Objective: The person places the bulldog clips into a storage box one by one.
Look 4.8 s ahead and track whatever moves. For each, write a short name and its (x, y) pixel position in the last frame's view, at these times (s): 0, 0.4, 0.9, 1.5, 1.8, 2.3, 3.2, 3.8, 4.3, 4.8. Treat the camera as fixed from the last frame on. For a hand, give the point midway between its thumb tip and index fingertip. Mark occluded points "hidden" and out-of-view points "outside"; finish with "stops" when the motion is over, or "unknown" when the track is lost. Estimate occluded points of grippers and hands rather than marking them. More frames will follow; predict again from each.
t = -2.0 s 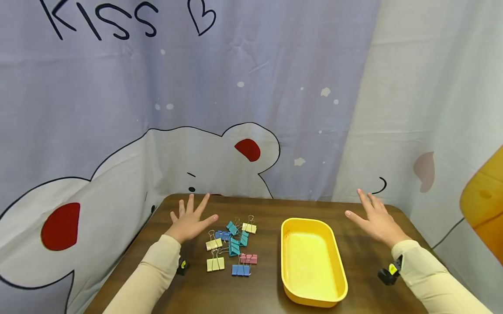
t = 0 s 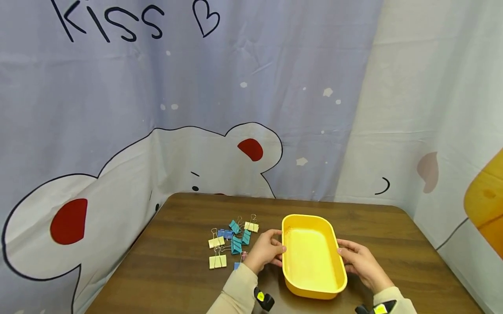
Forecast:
yellow plastic storage box: (313, 256) (310, 246) (308, 241) stops
left hand: (284, 239) (282, 231) (281, 228) (268, 219) (235, 207) (202, 211) (206, 222) (211, 221) (208, 220) (205, 215)
right hand: (334, 242) (331, 234) (331, 231) stops

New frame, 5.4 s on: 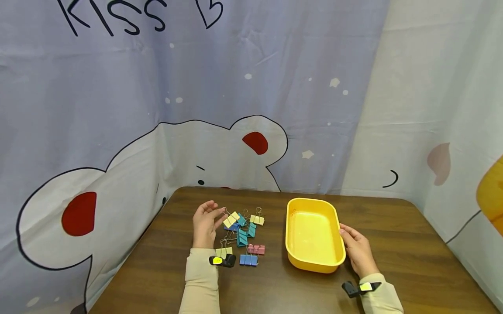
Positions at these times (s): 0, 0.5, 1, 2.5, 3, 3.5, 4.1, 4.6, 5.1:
pale yellow bulldog clip: (231, 220) (263, 222) (287, 223) (303, 255) stops
left hand: (220, 205) (250, 205) (274, 206) (281, 202) (254, 197) (228, 196) (218, 207) (222, 214) (224, 217)

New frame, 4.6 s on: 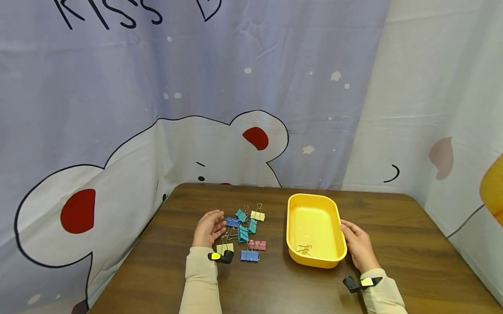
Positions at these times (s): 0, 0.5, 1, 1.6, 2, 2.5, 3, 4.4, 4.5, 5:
blue bulldog clip: (232, 222) (232, 222) (234, 223) (236, 223) (234, 218) (234, 211) (240, 206) (304, 216) stops
left hand: (222, 211) (225, 213) (230, 214) (233, 216) (231, 213) (234, 210) (241, 205) (304, 215) (305, 214) (307, 210)

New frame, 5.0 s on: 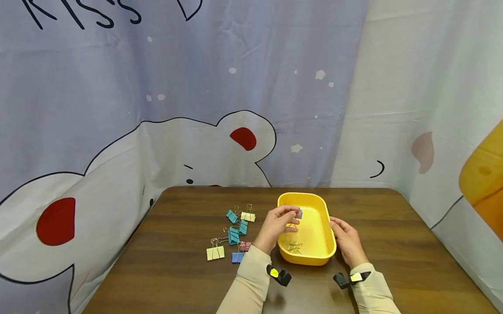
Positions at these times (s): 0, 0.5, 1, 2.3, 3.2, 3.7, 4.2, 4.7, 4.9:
blue bulldog clip: (296, 214) (291, 225) stops
teal bulldog clip: (243, 227) (243, 227) (243, 227) (243, 227) (243, 227) (243, 224) (243, 216) (252, 210) (262, 211)
left hand: (297, 209) (284, 201) (248, 195) (234, 207) (236, 214) (237, 212) (236, 205) (243, 200) (253, 200)

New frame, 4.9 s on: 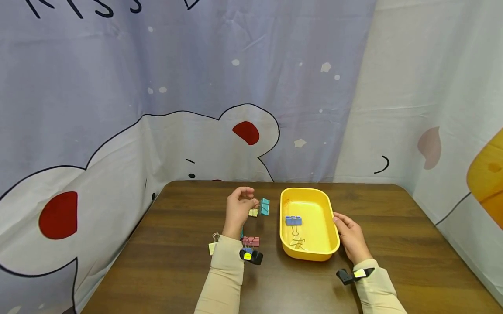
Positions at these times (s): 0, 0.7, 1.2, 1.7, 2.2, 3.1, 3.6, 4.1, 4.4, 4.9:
teal bulldog clip: (265, 207) (295, 214) (311, 222) (312, 226) (309, 236) stops
left hand: (256, 195) (286, 203) (302, 208) (305, 210) (302, 203) (252, 194) (233, 198) (233, 197) (236, 199) (236, 201)

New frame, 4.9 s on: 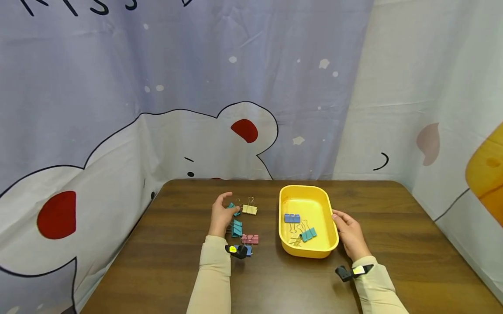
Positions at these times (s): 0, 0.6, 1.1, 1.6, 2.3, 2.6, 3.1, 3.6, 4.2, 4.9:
teal bulldog clip: (237, 229) (237, 229) (237, 229) (238, 228) (248, 215) (259, 213) (289, 213) (310, 212) (323, 218) (316, 236)
left hand: (236, 199) (229, 206) (230, 212) (230, 215) (236, 203) (247, 202) (276, 202) (296, 203) (312, 206) (311, 199)

